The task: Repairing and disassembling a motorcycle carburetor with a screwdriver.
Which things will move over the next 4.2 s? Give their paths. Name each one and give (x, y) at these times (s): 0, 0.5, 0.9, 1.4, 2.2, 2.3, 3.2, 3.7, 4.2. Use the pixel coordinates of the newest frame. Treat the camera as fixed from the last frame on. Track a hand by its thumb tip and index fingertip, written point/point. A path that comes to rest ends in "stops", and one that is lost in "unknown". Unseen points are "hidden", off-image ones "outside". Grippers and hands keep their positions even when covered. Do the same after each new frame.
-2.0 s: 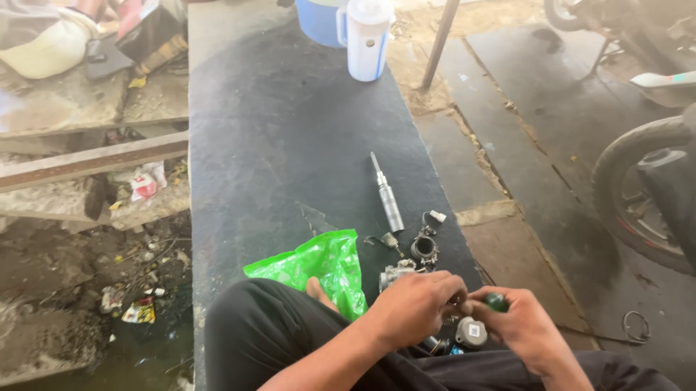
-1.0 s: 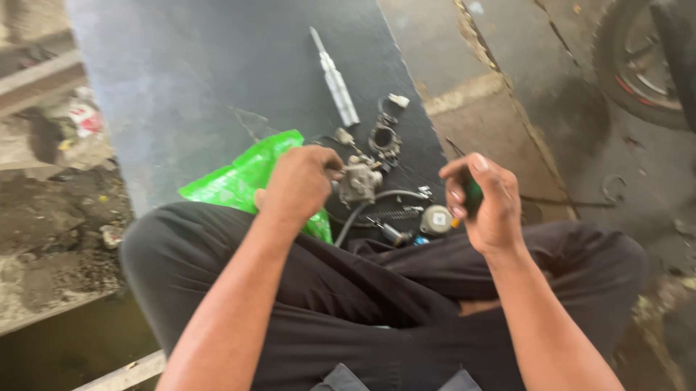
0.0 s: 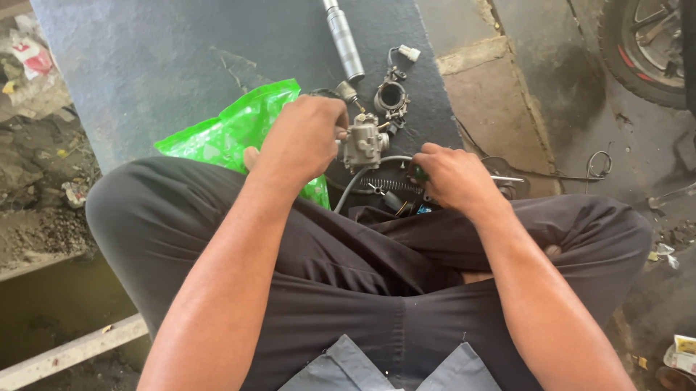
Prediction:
green-handled screwdriver: (419, 172) (405, 163) (363, 172) (368, 175) (368, 173) (366, 174) (359, 165) (349, 158) (328, 140)
left hand: (329, 135)/(339, 129) (335, 128)/(342, 127) (340, 122)/(345, 118) (342, 117)/(343, 111) (336, 123)/(338, 115) (337, 138)/(337, 119) (333, 126)/(340, 125) stops
right hand: (429, 182)/(418, 167) (375, 174)/(374, 162) (342, 176)/(337, 165) (350, 180)/(340, 167) (348, 178)/(336, 166) (347, 176)/(337, 164) (357, 162)/(391, 155) (344, 154)/(374, 147) (330, 153)/(339, 107)

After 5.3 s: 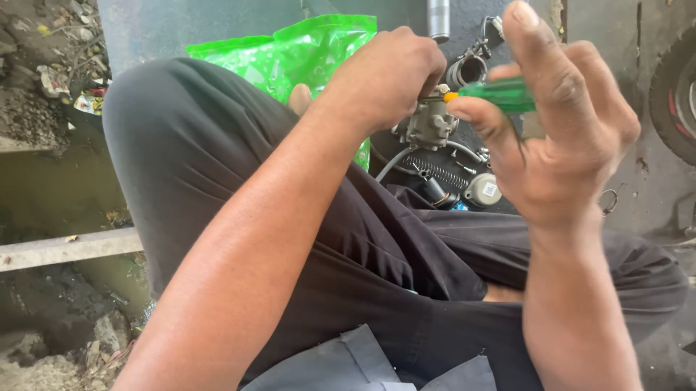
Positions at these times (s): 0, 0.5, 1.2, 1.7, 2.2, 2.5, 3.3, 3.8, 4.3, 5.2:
green-handled screwdriver: (487, 96) (482, 100) (480, 97) (479, 103) (481, 101) (482, 101) (471, 104) (466, 101) (473, 96) (487, 125)
left hand: (407, 92)/(420, 90) (407, 93)/(423, 89) (410, 94)/(425, 88) (409, 91)/(423, 89) (410, 92)/(423, 91) (409, 93)/(421, 92) (406, 93)/(421, 93) (404, 130)/(419, 92) (409, 146)/(431, 82) (409, 150)/(433, 79)
right hand: (457, 125)/(524, 27) (440, 128)/(509, 19) (454, 118)/(520, 32) (453, 134)/(507, 41) (451, 126)/(506, 38) (454, 128)/(518, 43) (455, 122)/(498, 45) (462, 127)/(500, 53) (431, 111)/(502, 26) (469, 131)/(511, 90)

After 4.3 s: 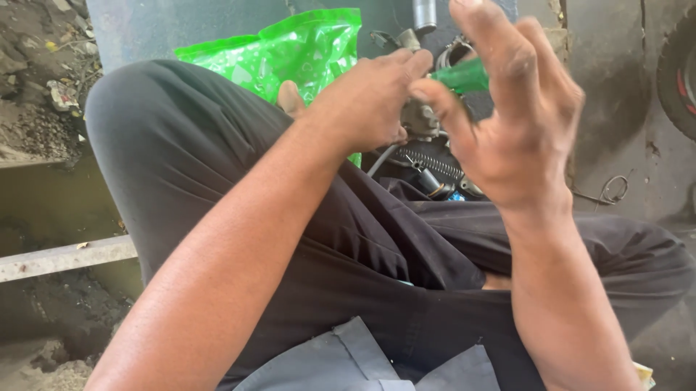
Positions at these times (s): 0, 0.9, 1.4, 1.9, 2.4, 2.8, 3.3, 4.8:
green-handled screwdriver: (452, 79) (470, 108) (467, 109) (443, 135) (454, 143) (464, 150) hidden hidden
left hand: (405, 138)/(422, 71) (405, 142)/(424, 68) (406, 143)/(426, 64) (402, 145)/(424, 73) (412, 143)/(417, 86) (400, 151)/(414, 85) (407, 139)/(406, 90) (396, 145)/(403, 89)
right hand: (415, 98)/(472, 5) (454, 116)/(488, 70) (444, 122)/(476, 76) (429, 156)/(443, 94) (437, 183)/(459, 111) (435, 168)/(487, 86) (418, 183)/(447, 105) (426, 168)/(442, 87)

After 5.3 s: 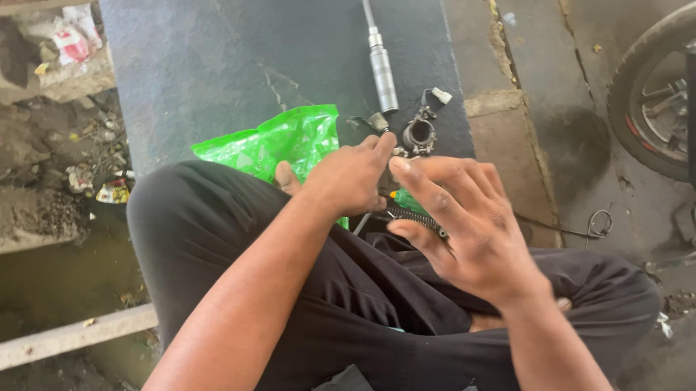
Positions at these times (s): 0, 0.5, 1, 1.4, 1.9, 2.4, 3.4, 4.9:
green-handled screwdriver: (406, 199) (406, 197) (410, 199) (411, 203) (407, 200) (410, 194) (405, 196) (409, 219)
right hand: (394, 222)/(399, 160) (394, 210)/(400, 164) (388, 217)/(401, 155) (399, 220)/(397, 159) (391, 215)/(394, 160) (391, 218)/(406, 139) (390, 212)/(394, 150) (411, 223)/(377, 184)

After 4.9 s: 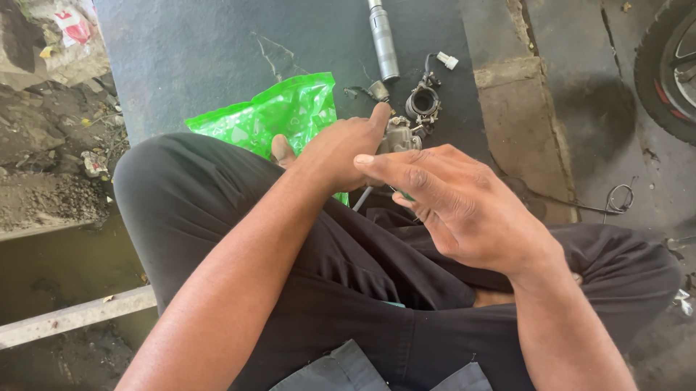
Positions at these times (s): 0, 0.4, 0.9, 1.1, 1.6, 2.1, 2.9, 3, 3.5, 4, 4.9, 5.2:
green-handled screwdriver: (403, 194) (405, 203) (408, 173) (406, 178) (403, 189) (423, 167) (427, 194) (423, 194) (505, 149) (453, 144) (463, 162) (447, 134)
left hand: (382, 173)/(376, 125) (380, 154)/(374, 126) (377, 180)/(376, 124) (380, 177)/(379, 123) (377, 180)/(374, 125) (380, 177)/(373, 127) (379, 164)/(375, 130) (380, 165)/(373, 132) (385, 184)/(377, 120) (395, 184)/(415, 137) stops
right hand: (407, 200)/(367, 156) (410, 204)/(362, 185) (396, 188)/(387, 144) (396, 187)/(375, 140) (411, 194)/(380, 157) (410, 178)/(423, 127) (399, 201)/(406, 210) (393, 194)/(403, 207) (569, 134)/(526, 170) (507, 137)/(481, 174) (464, 175)/(456, 191) (436, 143)/(449, 87)

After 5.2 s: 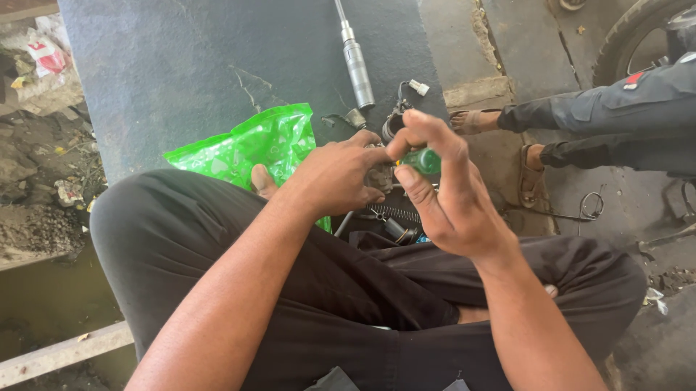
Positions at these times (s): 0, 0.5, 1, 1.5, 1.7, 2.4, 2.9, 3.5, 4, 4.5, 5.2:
green-handled screwdriver: (419, 162) (417, 165) (426, 170) (431, 178) (425, 175) (424, 176) (421, 177) (421, 177) (420, 177) (425, 172) (418, 172)
right hand: (409, 170)/(418, 117) (414, 181)/(418, 123) (413, 185)/(430, 127) (414, 195)/(435, 122) (413, 190)/(436, 128) (413, 188)/(432, 127) (410, 195)/(427, 122) (406, 190)/(427, 124) (409, 194)/(421, 130) (412, 185)/(434, 112) (411, 186)/(422, 122)

